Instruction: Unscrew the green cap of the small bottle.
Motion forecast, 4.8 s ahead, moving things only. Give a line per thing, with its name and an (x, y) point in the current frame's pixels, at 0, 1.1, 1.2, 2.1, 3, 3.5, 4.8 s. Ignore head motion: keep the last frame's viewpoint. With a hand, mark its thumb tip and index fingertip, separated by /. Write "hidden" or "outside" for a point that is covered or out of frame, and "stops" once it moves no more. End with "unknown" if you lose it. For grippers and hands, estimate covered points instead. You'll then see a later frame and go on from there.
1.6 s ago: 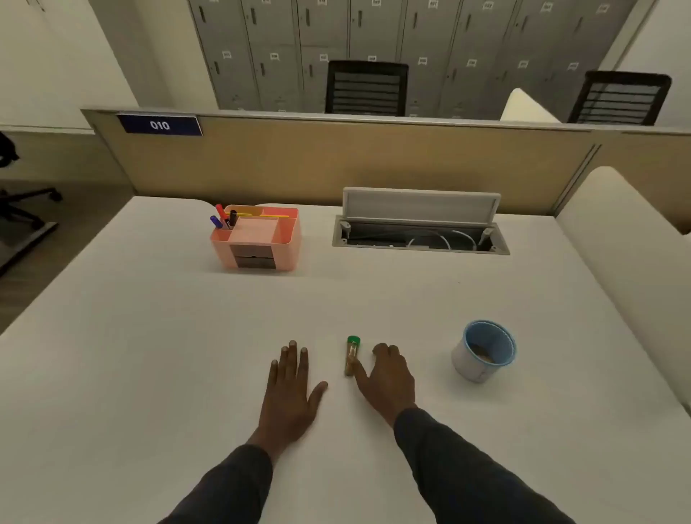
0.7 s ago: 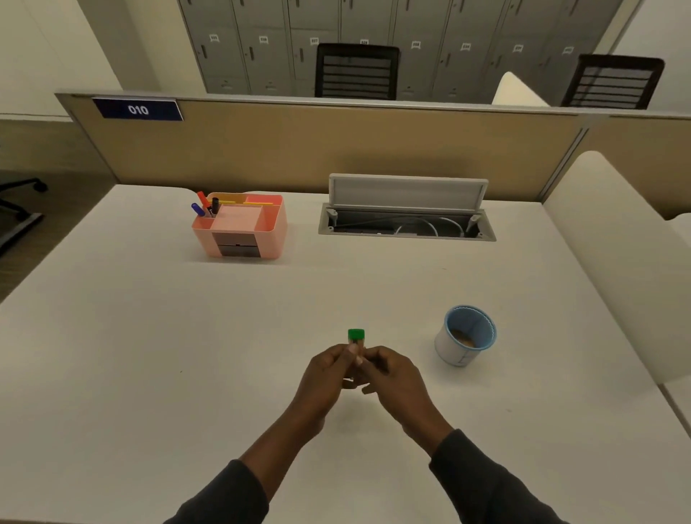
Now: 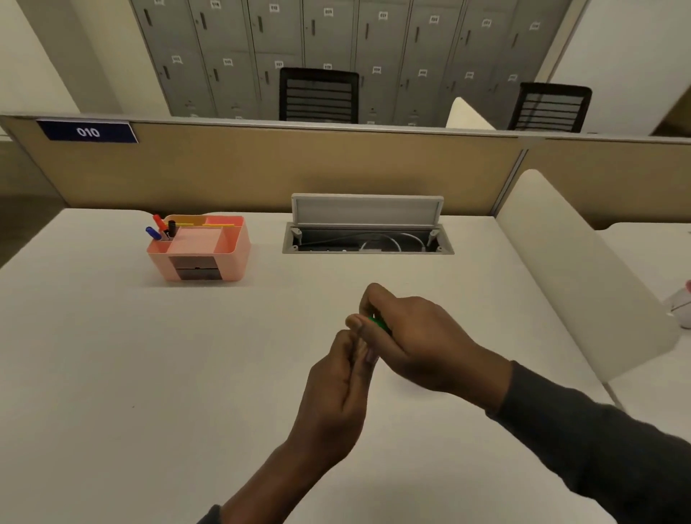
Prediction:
small clear bottle: hidden (365, 344) (359, 342) (370, 335) (386, 293) (392, 276) (413, 271)
green bottle cap: (380, 323) (376, 325) (374, 318) hidden hidden (399, 251) (425, 252)
left hand: (371, 347)/(376, 353) (401, 341)/(388, 349) (391, 339)/(374, 347) (400, 334)/(413, 339) (392, 288)/(389, 293) (408, 275)/(402, 272) (431, 268)/(424, 272)
right hand: (354, 319)/(365, 320) (367, 299)/(366, 303) (368, 296)/(365, 306) (361, 292)/(372, 300) (365, 253)/(370, 256) (385, 255)/(391, 249) (420, 261)/(413, 243)

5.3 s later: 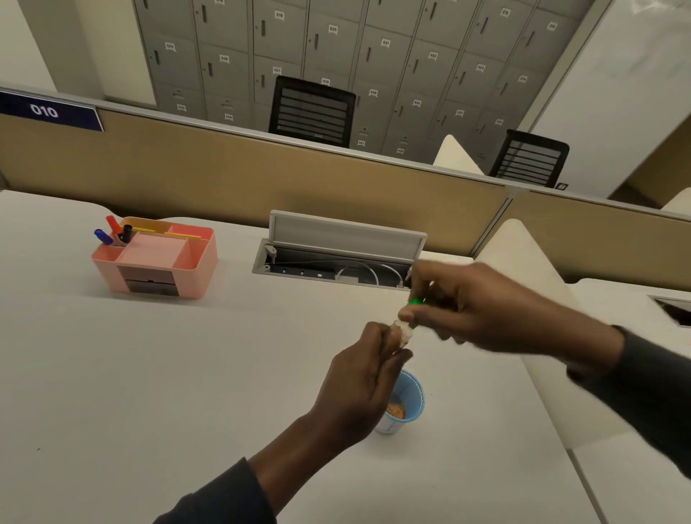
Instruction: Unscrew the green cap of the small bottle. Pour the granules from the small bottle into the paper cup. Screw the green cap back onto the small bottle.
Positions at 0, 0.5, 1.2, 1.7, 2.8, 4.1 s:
small clear bottle: (396, 341) (391, 349) (392, 385) (396, 388) (398, 389) (310, 399)
green bottle cap: (416, 304) (436, 313) (411, 462) (411, 467) (414, 478) (343, 397)
left hand: (404, 353)/(397, 354) (396, 357)/(397, 352) (386, 382)/(394, 374) (394, 397)/(408, 378) (402, 395)/(405, 379) (292, 403)/(293, 383)
right hand: (405, 314)/(417, 306) (437, 315)/(430, 304) (411, 462)/(406, 460) (411, 464)/(407, 463) (414, 476)/(411, 472) (346, 413)/(344, 384)

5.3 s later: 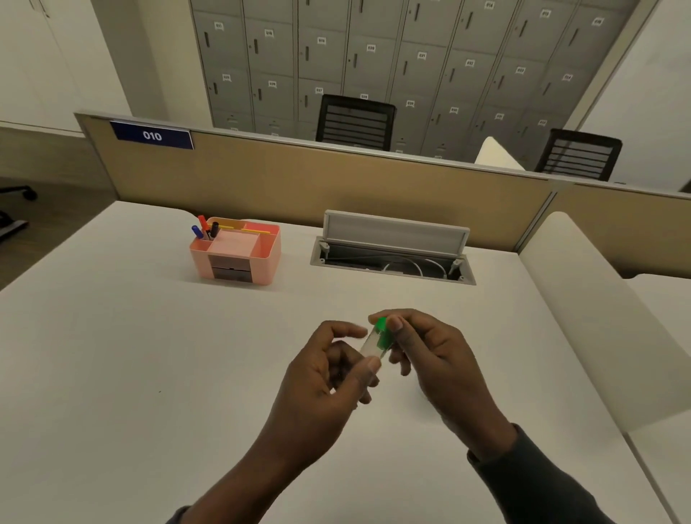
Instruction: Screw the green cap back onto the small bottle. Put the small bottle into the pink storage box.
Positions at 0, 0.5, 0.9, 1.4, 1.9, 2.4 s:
small clear bottle: (371, 348) (345, 364) (324, 352) (295, 314) (229, 240) (230, 245)
green bottle cap: (384, 332) (347, 331) (328, 319) (316, 307) (242, 238) (242, 246)
left hand: (376, 360)/(370, 332) (389, 353)/(354, 328) (353, 335)/(335, 319) (278, 327)/(282, 308) (215, 240)/(215, 234) (217, 241)/(219, 239)
right hand: (395, 320)/(372, 320) (360, 318)/(333, 332) (341, 326)/(324, 326) (305, 307)/(300, 310) (278, 403)/(301, 363) (280, 407)/(301, 369)

